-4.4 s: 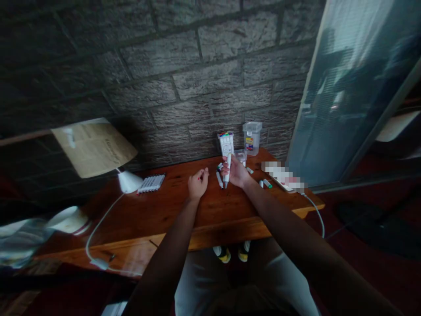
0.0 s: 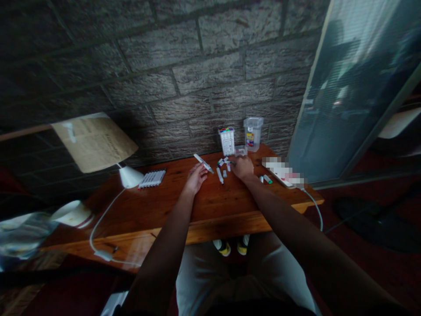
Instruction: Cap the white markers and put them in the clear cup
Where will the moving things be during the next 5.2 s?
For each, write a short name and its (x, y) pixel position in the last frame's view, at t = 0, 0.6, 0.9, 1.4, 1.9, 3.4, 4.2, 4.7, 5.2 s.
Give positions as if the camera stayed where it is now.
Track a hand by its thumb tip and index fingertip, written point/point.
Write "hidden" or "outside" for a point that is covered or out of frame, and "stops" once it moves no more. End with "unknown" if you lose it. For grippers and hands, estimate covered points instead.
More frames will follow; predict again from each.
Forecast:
white marker: (203, 163) (202, 165) (198, 163) (197, 163) (201, 164) (208, 166) (210, 169) stops
white marker cap: hidden (231, 157) (218, 163) (219, 167) (218, 168) (224, 167) (225, 170) (224, 171) (223, 175)
left hand: (205, 163)/(205, 165) (205, 164)/(202, 164) (203, 163)/(200, 160) (201, 164)/(199, 161) (206, 164)/(204, 163) (202, 159)/(205, 163) (210, 163)/(205, 170) (213, 166)/(207, 172) (213, 168)/(208, 171)

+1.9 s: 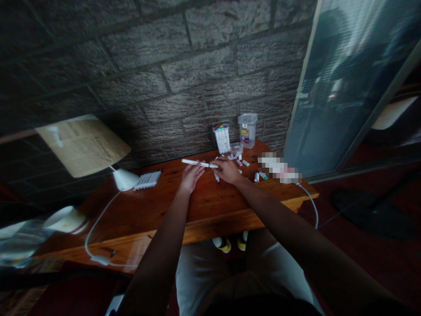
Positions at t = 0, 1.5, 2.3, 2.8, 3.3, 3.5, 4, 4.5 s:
white marker: (196, 163) (203, 165) (206, 168) stops
left hand: (201, 163)/(198, 162) (196, 158)/(200, 162) (205, 162)/(200, 168) (207, 165)/(202, 171) stops
right hand: (214, 168)/(209, 165) (210, 167)/(209, 166) (209, 170)/(210, 168) (207, 171)/(211, 173) (208, 174)/(208, 172) (208, 173)/(210, 173) (207, 173)/(213, 175) (207, 168)/(211, 166)

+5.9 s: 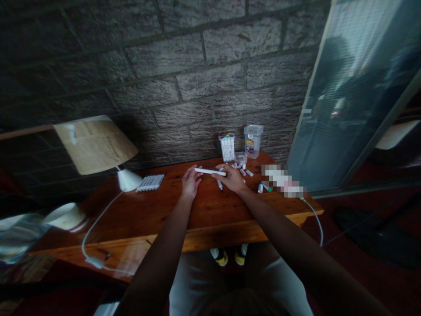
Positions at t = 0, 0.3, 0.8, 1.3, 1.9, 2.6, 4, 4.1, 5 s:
right hand: (213, 175)/(215, 169) (214, 175)/(212, 171) (214, 174)/(215, 173) (215, 175)/(214, 174) (216, 175)/(215, 173) (216, 174)/(215, 174) (211, 180)/(212, 181) stops

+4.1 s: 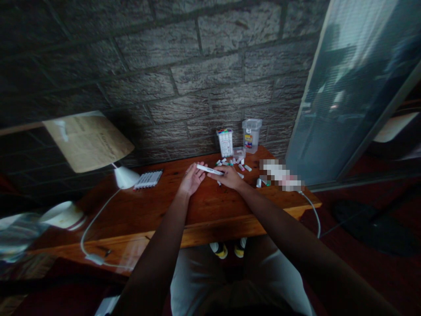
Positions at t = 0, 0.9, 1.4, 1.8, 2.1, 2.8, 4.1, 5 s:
white marker: (209, 169) (209, 170) (207, 167) (219, 164) (217, 173) (217, 174) (237, 121) (234, 103)
white marker cap: (220, 174) (219, 174) (221, 169) (226, 156) (221, 159) (221, 157) (246, 114) (237, 88)
left hand: (196, 162)/(197, 163) (196, 161)/(197, 162) (193, 161)/(194, 161) (211, 175)/(211, 168) (214, 179)/(217, 176) (215, 182)/(217, 177) (200, 162)/(204, 166) (200, 151)/(206, 157)
right hand: (209, 175)/(211, 177) (209, 176)/(211, 176) (210, 171)/(213, 166) (228, 151)/(230, 153) (221, 155)/(220, 155) (221, 158)/(219, 158) (241, 118)/(246, 112) (231, 94)/(236, 86)

